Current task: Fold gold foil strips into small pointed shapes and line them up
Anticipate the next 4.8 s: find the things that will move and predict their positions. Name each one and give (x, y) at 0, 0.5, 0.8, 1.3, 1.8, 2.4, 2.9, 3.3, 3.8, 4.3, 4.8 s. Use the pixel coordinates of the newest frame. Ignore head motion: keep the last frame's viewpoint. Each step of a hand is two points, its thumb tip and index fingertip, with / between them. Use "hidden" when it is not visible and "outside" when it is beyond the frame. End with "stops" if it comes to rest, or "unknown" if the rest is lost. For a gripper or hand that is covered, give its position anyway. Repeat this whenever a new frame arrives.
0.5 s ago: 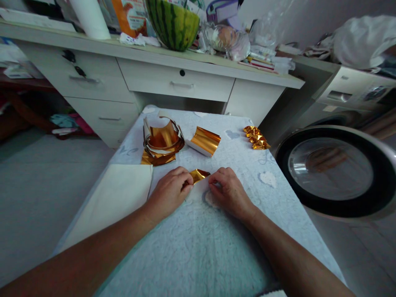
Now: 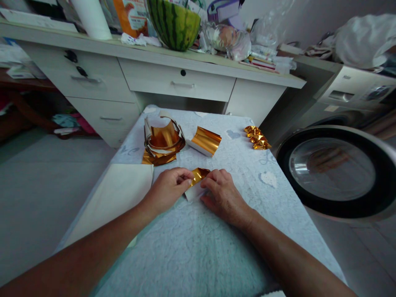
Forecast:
left hand: (192, 181)/(195, 180) (191, 186)/(195, 185) (190, 187)/(193, 190) (190, 190)/(193, 194) (190, 189)/(192, 194) (189, 192)/(192, 194) stops
right hand: (204, 197)/(201, 188) (198, 197)/(196, 200) (196, 201)/(198, 203) (197, 196)/(196, 196) (198, 194)/(199, 198) (199, 193)/(199, 197) (199, 193)/(199, 196) (199, 193)/(197, 192) (196, 194)/(196, 191) (205, 196)/(196, 187) (226, 183)/(220, 178)

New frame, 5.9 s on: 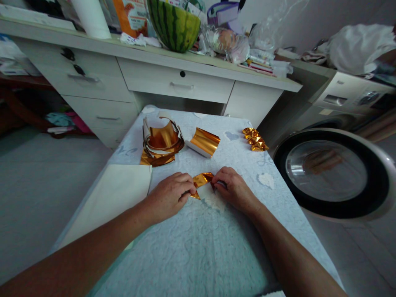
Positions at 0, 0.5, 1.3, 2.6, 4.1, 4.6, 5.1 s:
left hand: (187, 193)/(196, 197) (192, 197)/(196, 196) (195, 198)/(197, 195) (190, 188)/(190, 192) (187, 186)/(188, 192) (189, 188)/(187, 193) (188, 188)/(189, 189)
right hand: (218, 184)/(213, 187) (216, 189)/(210, 190) (210, 193)/(210, 192) (215, 188)/(207, 184) (211, 185)/(207, 190) (211, 189)/(202, 189) (207, 186)/(202, 188)

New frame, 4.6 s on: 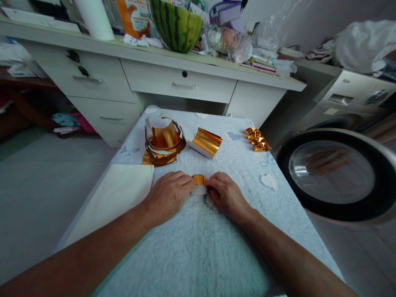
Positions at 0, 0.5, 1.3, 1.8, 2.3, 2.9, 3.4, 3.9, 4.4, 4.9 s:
left hand: (191, 189)/(189, 194) (190, 188)/(191, 190) (189, 188)/(194, 183) (191, 184)/(188, 187) (190, 183)/(188, 184) (190, 181)/(188, 185) (188, 181)/(187, 184) (185, 181)/(191, 184) (191, 185)/(190, 186) (184, 184)/(190, 185)
right hand: (213, 190)/(204, 189) (209, 187)/(204, 189) (207, 187)/(204, 189) (208, 182)/(206, 186) (208, 181)/(206, 185) (207, 182)/(207, 184) (208, 184)/(200, 187) (201, 184)/(201, 184) (195, 184)/(201, 183) (199, 184)/(200, 183)

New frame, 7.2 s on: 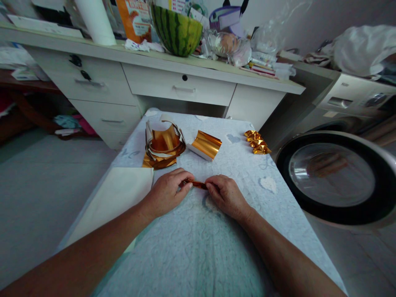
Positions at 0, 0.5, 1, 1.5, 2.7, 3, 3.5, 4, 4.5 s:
left hand: (191, 183)/(195, 182) (191, 182)/(195, 184) (189, 182)/(194, 180) (190, 177)/(191, 180) (192, 185)/(195, 185) (192, 188)/(193, 186) (192, 191)/(194, 189) stops
right hand: (207, 184)/(204, 189) (209, 187)/(203, 186) (207, 186)/(207, 191) (209, 196)/(209, 194) (217, 186)/(214, 185) (217, 189)/(215, 186) (217, 188)/(214, 186) (217, 189)/(214, 186) (217, 192)/(214, 189)

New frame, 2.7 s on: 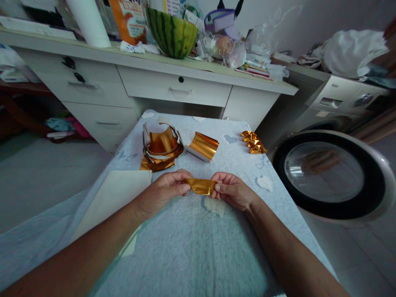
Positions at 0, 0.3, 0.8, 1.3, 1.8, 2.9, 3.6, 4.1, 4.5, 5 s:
left hand: (190, 186)/(193, 186) (190, 189)/(191, 187) (190, 192)/(192, 190) (191, 192)/(192, 190) (192, 192)/(192, 189) (194, 194)/(191, 192) (190, 192)/(196, 196) (192, 187)/(195, 181) (192, 184)/(192, 190) (195, 185)/(193, 191)
right hand: (215, 187)/(212, 185) (215, 189)/(212, 187) (215, 189)/(212, 187) (215, 190)/(212, 187) (215, 192)/(212, 189) (210, 195)/(211, 196) (211, 181)/(210, 179) (207, 186)/(207, 185) (205, 189)/(204, 186) (208, 189)/(206, 188)

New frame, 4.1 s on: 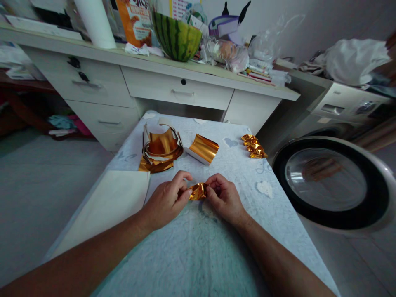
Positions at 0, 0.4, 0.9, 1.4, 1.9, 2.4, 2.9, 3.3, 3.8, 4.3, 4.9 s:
gold foil piece: (198, 191) (196, 192) (197, 194) (196, 193) (197, 193) (197, 189) (225, 171) (259, 160) stops
left hand: (190, 190)/(193, 184) (191, 187)/(190, 193) (193, 188)/(191, 195) (192, 187)/(191, 192) (191, 191)/(192, 193) (190, 187)/(190, 188) (194, 187)/(195, 185) (193, 193)/(194, 190) (192, 195)/(195, 193) (191, 196)/(194, 197) (192, 197)/(195, 199)
right hand: (205, 190)/(206, 188) (203, 193)/(202, 190) (206, 192)/(204, 192) (206, 194)/(203, 193) (206, 192)/(204, 191) (208, 190)/(207, 187) (234, 168)/(233, 169) (268, 164)/(265, 162) (272, 167)/(268, 164) (273, 165)/(273, 163) (227, 166)/(225, 168)

